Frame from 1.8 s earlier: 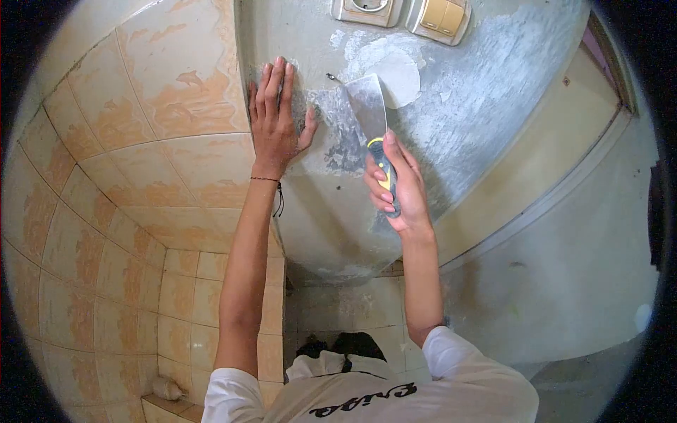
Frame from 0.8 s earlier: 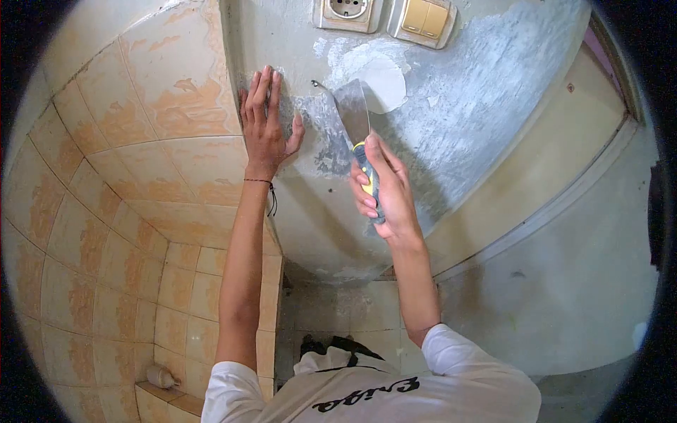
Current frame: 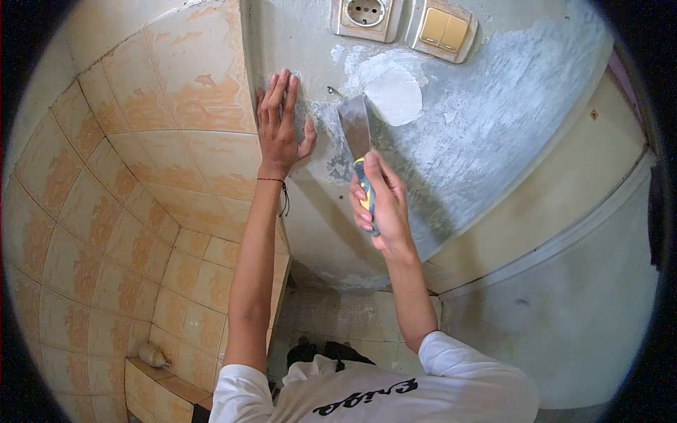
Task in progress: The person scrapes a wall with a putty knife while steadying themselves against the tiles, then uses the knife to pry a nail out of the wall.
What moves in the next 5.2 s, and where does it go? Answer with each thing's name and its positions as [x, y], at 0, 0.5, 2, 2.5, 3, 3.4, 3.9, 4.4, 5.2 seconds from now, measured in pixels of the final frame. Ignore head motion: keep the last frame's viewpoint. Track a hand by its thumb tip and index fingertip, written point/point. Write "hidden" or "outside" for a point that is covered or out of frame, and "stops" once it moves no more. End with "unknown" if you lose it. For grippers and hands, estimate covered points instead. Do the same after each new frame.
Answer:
putty knife with grey and yellow handle: [362, 161] [354, 159] [361, 160] [361, 162] [362, 162] [359, 163] [354, 162] [351, 165] [359, 181]
right hand: [371, 155]/[353, 160] [368, 153]/[353, 171] [373, 162]/[365, 139] [376, 162]/[365, 140] [376, 159]/[361, 138] [377, 162]/[361, 142] [370, 163]/[352, 157] [365, 169]/[349, 178] [353, 188]/[376, 159]

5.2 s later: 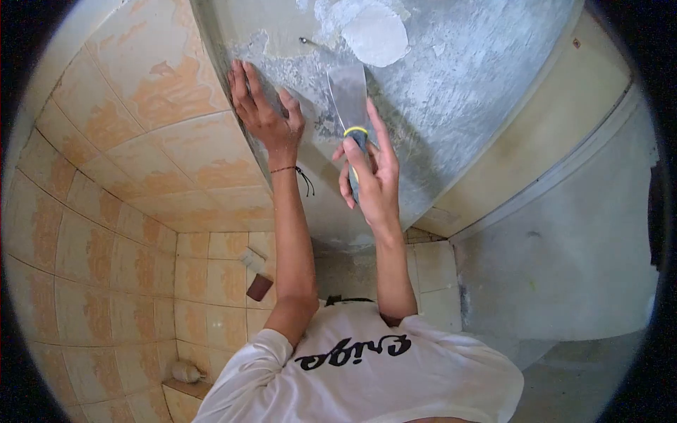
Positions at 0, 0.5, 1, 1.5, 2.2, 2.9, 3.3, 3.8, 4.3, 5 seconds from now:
putty knife with grey and yellow handle: [355, 131] [338, 123] [343, 121] [340, 120] [340, 122] [338, 123] [332, 115] [326, 125] stops
left hand: [283, 88]/[247, 62] [320, 100]/[247, 64] unknown
right hand: [351, 139]/[368, 105] [334, 130]/[352, 97] [335, 127]/[352, 96] [335, 128]/[353, 94] [336, 131]/[354, 96] [335, 131]/[355, 95] [331, 125]/[347, 96] [321, 132]/[338, 101] [317, 128]/[336, 94] [320, 126]/[340, 92]

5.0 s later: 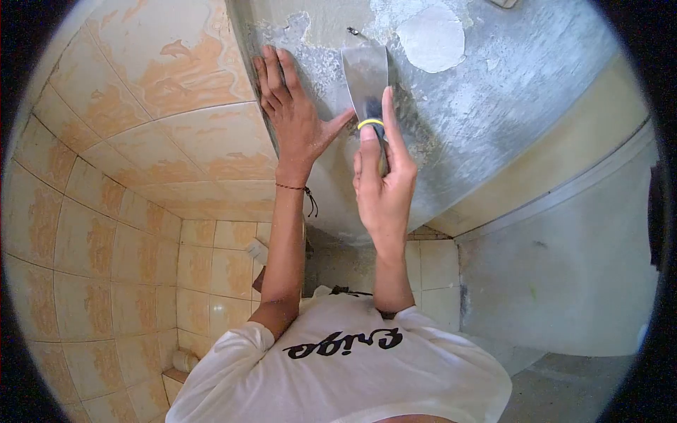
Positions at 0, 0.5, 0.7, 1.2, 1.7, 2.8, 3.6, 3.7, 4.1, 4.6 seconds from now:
putty knife with grey and yellow handle: [370, 124] [369, 125] [368, 118] [377, 125] [371, 137] [369, 129] [373, 129] [377, 130] [376, 126] [383, 130]
right hand: [366, 131]/[389, 94] [367, 133]/[387, 97] [369, 133]/[389, 98] [396, 128]/[361, 112] [393, 139]/[363, 165] [390, 129]/[364, 159] [394, 129]/[365, 158] [400, 131]/[370, 160] [400, 127]/[370, 156] [407, 132]/[376, 161]

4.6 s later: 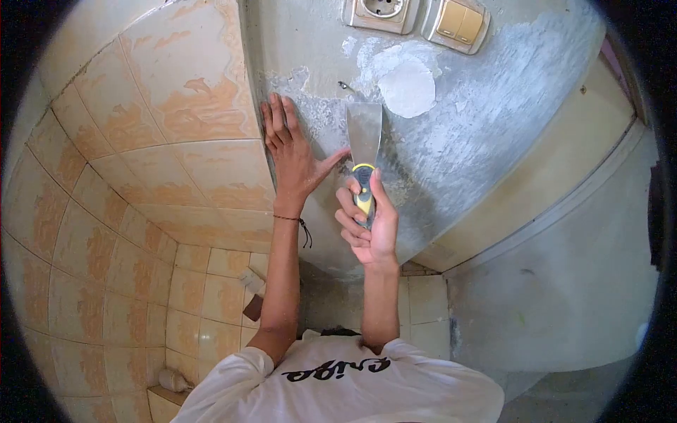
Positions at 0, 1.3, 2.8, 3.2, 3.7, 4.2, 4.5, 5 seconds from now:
putty knife with grey and yellow handle: [364, 167] [378, 160] [375, 171] [374, 172] [373, 166] [372, 167] [366, 165] [365, 167]
right hand: [384, 168]/[358, 193] [396, 160]/[377, 190] [396, 172]/[368, 199] [395, 172]/[366, 201] [394, 166]/[367, 195] [389, 166]/[361, 193] [386, 168]/[355, 194] [383, 170]/[356, 197]

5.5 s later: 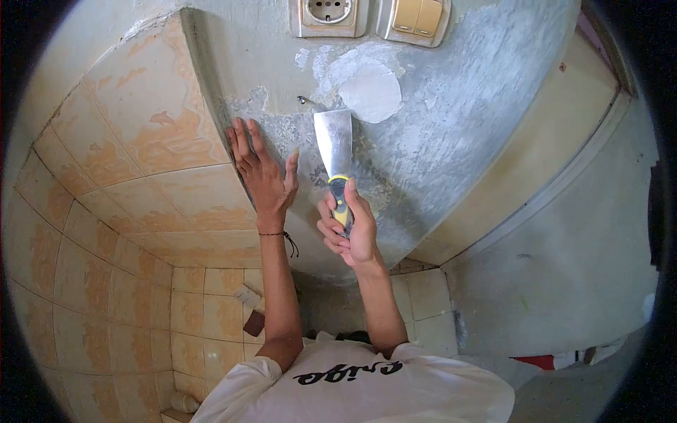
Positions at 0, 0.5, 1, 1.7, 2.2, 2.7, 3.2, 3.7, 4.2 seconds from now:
right hand: [357, 178]/[330, 206] [359, 175]/[333, 204] [358, 176]/[332, 206] [356, 174]/[331, 204] [357, 174]/[329, 202] [356, 172]/[330, 201] [361, 175]/[334, 203] [359, 178]/[329, 203] [344, 171]/[349, 131]

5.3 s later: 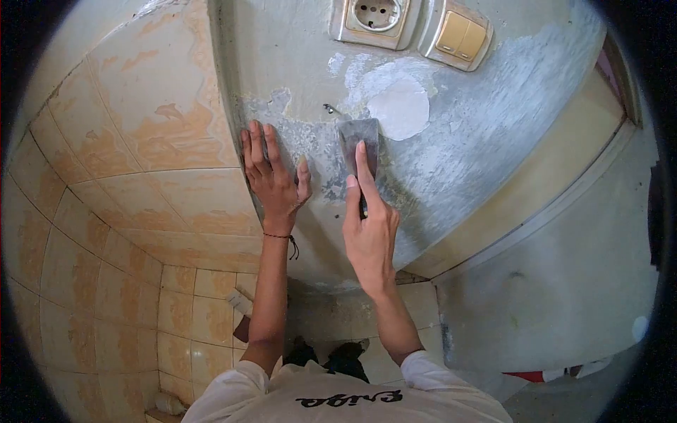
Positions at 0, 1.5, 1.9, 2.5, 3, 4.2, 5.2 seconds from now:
putty knife with grey and yellow handle: [363, 178] [352, 184] stops
right hand: [352, 184]/[361, 149] [342, 186]/[358, 151] stops

